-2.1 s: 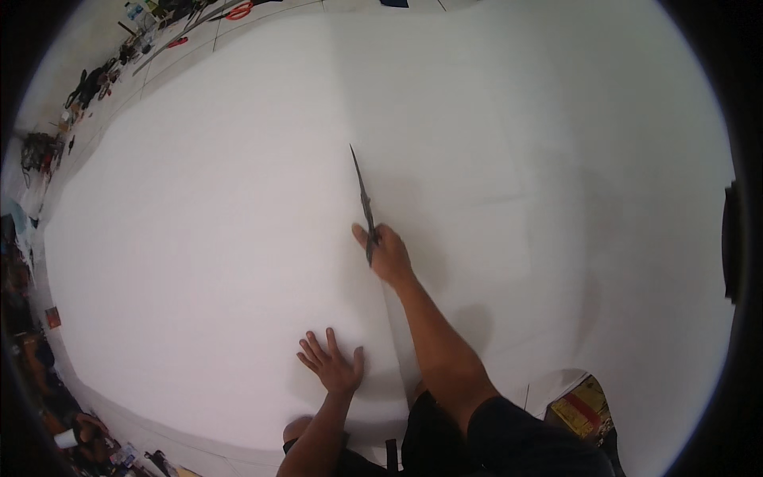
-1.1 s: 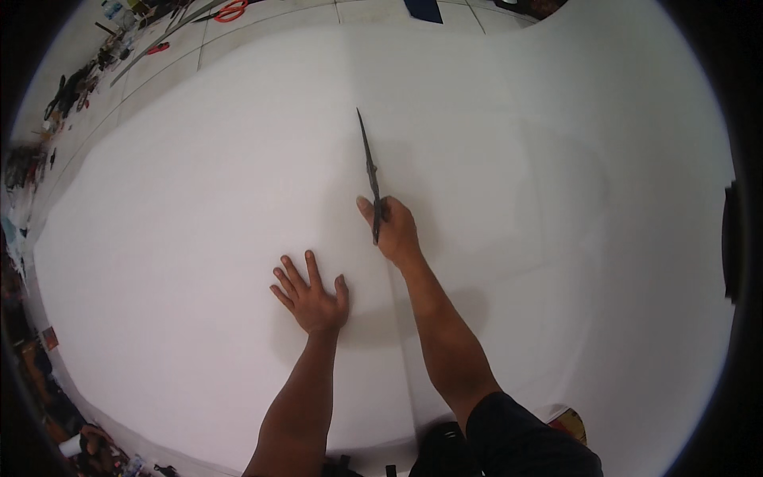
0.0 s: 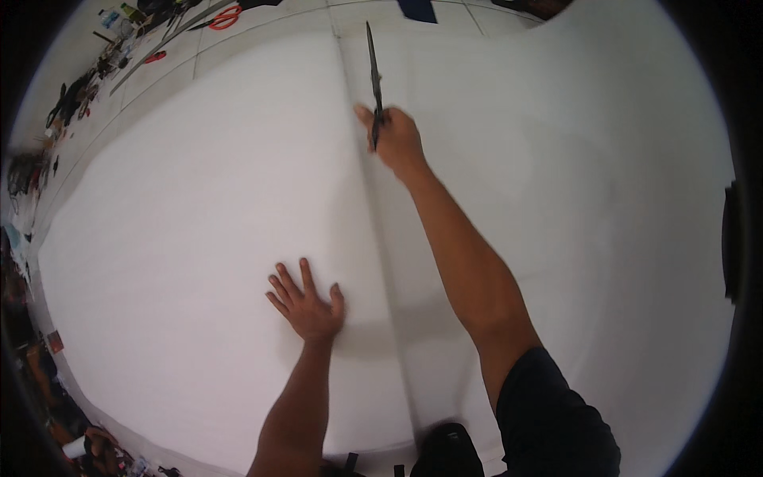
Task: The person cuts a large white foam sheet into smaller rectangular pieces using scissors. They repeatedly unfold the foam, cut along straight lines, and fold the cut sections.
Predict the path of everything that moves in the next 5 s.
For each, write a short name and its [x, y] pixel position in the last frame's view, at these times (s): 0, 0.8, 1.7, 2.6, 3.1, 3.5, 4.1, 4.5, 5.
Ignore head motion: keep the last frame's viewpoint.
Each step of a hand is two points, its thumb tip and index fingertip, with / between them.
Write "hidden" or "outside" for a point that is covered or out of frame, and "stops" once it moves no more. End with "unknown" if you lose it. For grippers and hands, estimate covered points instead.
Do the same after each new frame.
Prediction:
large black scissors: [377, 88] [471, 445] hidden [443, 460] stops
long white foam sheet: [525, 215] [525, 215] [561, 370] hidden hidden hidden hidden hidden hidden
left hand: [333, 286]/[303, 259] [343, 444]/[335, 431] outside unknown
right hand: [358, 115]/[378, 137] [470, 463]/[478, 456] [440, 434]/[442, 422] unknown

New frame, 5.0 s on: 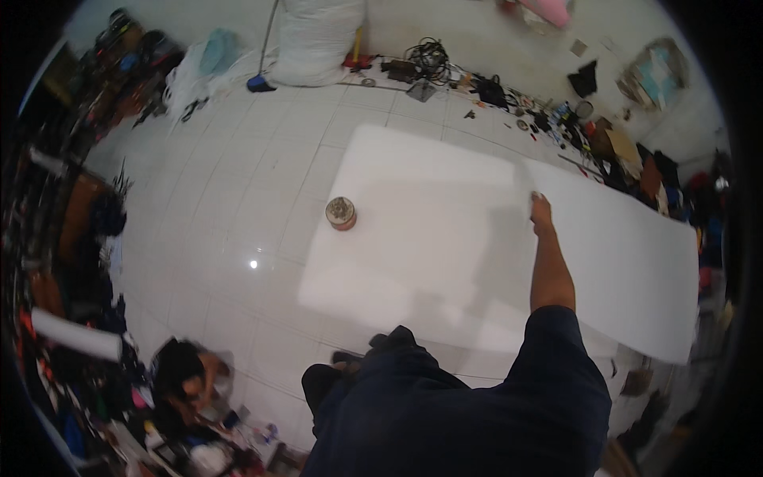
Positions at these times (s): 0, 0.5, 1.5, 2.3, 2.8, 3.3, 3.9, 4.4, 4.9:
long white foam sheet: [614, 262] [538, 225] [406, 133] [370, 199] [393, 204] [394, 214] [384, 209] [374, 211] [378, 224]
round rusty metal weight: [341, 213] [341, 213] [341, 213] [341, 213] [341, 213] [341, 213] [334, 208] [306, 211] [311, 208]
left hand: [297, 443]/[299, 446] [162, 310]/[164, 312] [255, 127]/[256, 127] [345, 150]/[355, 162] [360, 162]/[366, 162] [360, 186]/[365, 181] stops
right hand: [531, 191]/[533, 192] [433, 183]/[446, 187] [289, 175]/[297, 166] [302, 259]/[307, 254] [321, 264]/[326, 263] [329, 224]/[333, 230] [335, 207]/[336, 215] [305, 210]/[305, 213] [305, 205]/[311, 212]

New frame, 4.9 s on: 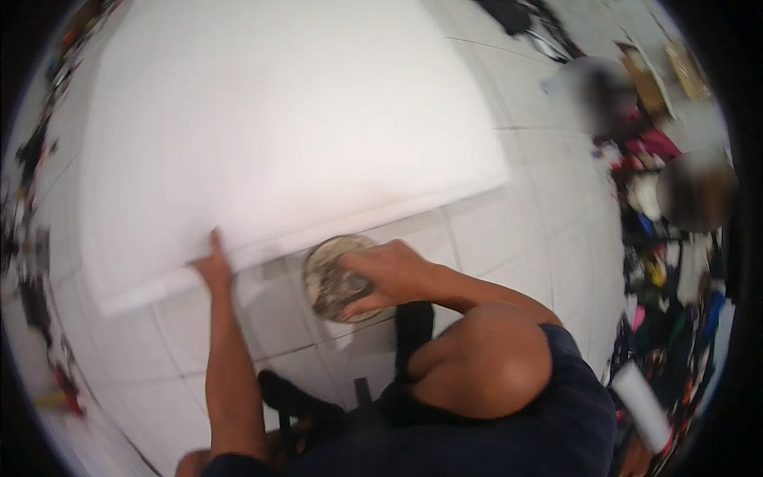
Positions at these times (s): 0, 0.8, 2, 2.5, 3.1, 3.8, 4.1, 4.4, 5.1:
long white foam sheet: [280, 119] [326, 106] [279, 147] [278, 145] [292, 121] [200, 72] stops
round rusty metal weight: [342, 278] [347, 282] [347, 282] [347, 282] [361, 271] [289, 172] [307, 164] stops
left hand: [213, 232]/[199, 237] [221, 248]/[204, 271] [281, 269]/[266, 215] [277, 266]/[270, 230] [275, 264]/[268, 226] [286, 290]/[268, 259] [351, 452]/[327, 417] [148, 397]/[137, 406] [504, 45]/[483, 70]
right hand: [349, 296]/[356, 267] [486, 164]/[504, 167] [492, 166]/[506, 170] [366, 287]/[364, 256] [353, 273]/[378, 258] [293, 197]/[296, 159] [614, 313]/[601, 287] [638, 350]/[630, 350] [651, 101]/[648, 110]

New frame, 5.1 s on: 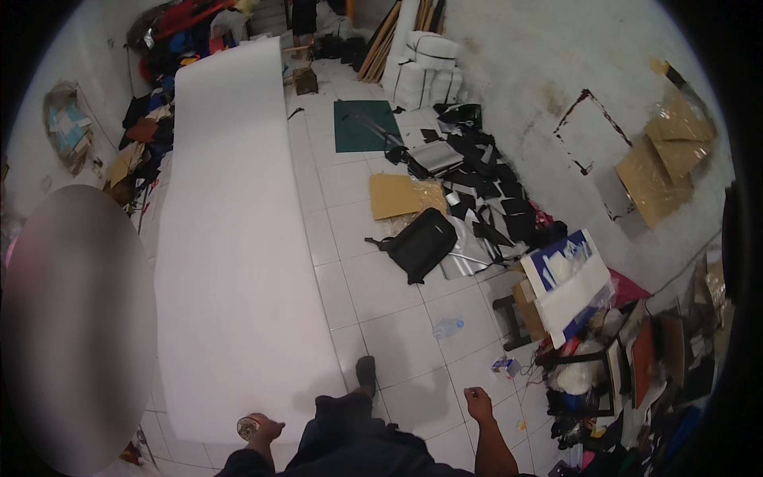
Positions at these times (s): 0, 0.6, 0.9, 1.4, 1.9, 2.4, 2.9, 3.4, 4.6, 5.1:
long white foam sheet: [238, 256] [238, 256] [238, 256] [238, 256] [238, 256] [238, 256] [260, 109] [266, 137] [267, 132] [266, 142]
left hand: [286, 422]/[279, 430] [296, 256]/[292, 264] [294, 274]/[293, 289] [271, 123]/[268, 131] [306, 143]/[308, 151] [280, 84]/[279, 91] [293, 122]/[297, 126] [293, 149]/[299, 157] [286, 146]/[288, 154] [286, 147]/[288, 154]
right hand: [464, 390]/[470, 391] [469, 327]/[476, 335] [446, 149]/[447, 154] [394, 158]/[400, 165] [361, 70]/[365, 72] [300, 58]/[302, 61] [286, 77]/[291, 78] [280, 85]/[282, 85] [286, 124]/[281, 126] [281, 131]/[276, 132]

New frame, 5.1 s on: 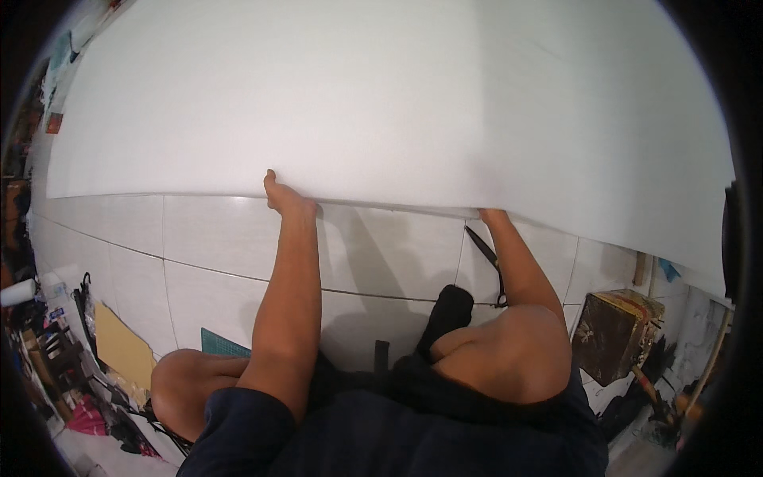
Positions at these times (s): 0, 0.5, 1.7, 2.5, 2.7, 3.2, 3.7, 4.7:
large black scissors: [488, 255] [488, 255] [488, 255] hidden hidden hidden [496, 266] [475, 265]
long white foam sheet: [381, 101] [377, 106] [367, 92] [329, 81] [322, 86] [479, 113] stops
left hand: [271, 169]/[282, 172] [273, 173]/[280, 181] [272, 172]/[282, 192] [366, 149]/[332, 117] [367, 158]/[337, 126] [381, 162]/[355, 126] [433, 218]/[441, 177] [449, 221]/[454, 187]
right hand: [463, 174]/[469, 160] [473, 182]/[480, 169] [456, 239]/[467, 216] [459, 218]/[462, 198] [457, 209]/[465, 182] [443, 196]/[456, 167] [498, 288]/[513, 274] [468, 295]/[463, 302]

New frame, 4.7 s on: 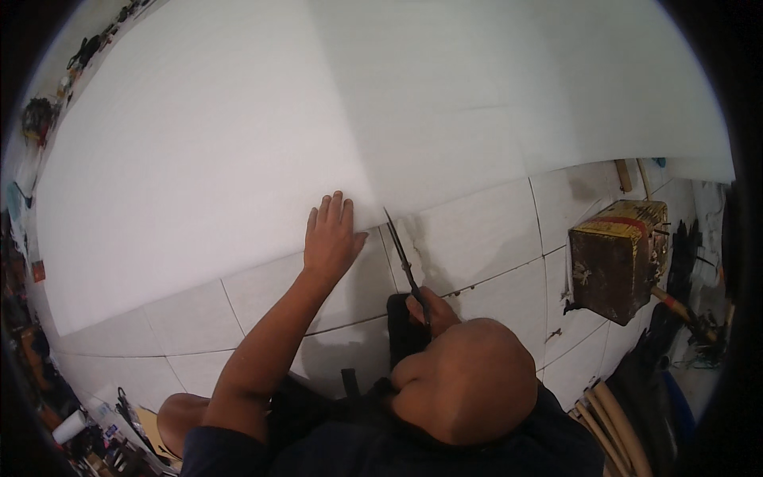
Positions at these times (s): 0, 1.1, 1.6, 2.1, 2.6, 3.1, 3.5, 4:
large black scissors: [407, 267] [381, 225] [365, 181] [357, 139] [345, 106] [335, 83] [317, 48] [311, 21]
long white foam sheet: [358, 119] [341, 101] [340, 85] [339, 72] [328, 67] [326, 70] [327, 63] [334, 62]
left hand: [361, 235]/[348, 202] [359, 231]/[358, 222] [354, 234]/[352, 225] [352, 237]/[353, 226] [370, 244]/[359, 217] [394, 245]/[378, 198] stops
right hand: [411, 299]/[414, 305] [377, 253]/[386, 264] [358, 198]/[371, 227] [346, 147]/[363, 174] [332, 114]/[352, 140] [324, 86]/[343, 114] [305, 52]/[320, 77] [297, 23]/[313, 42]

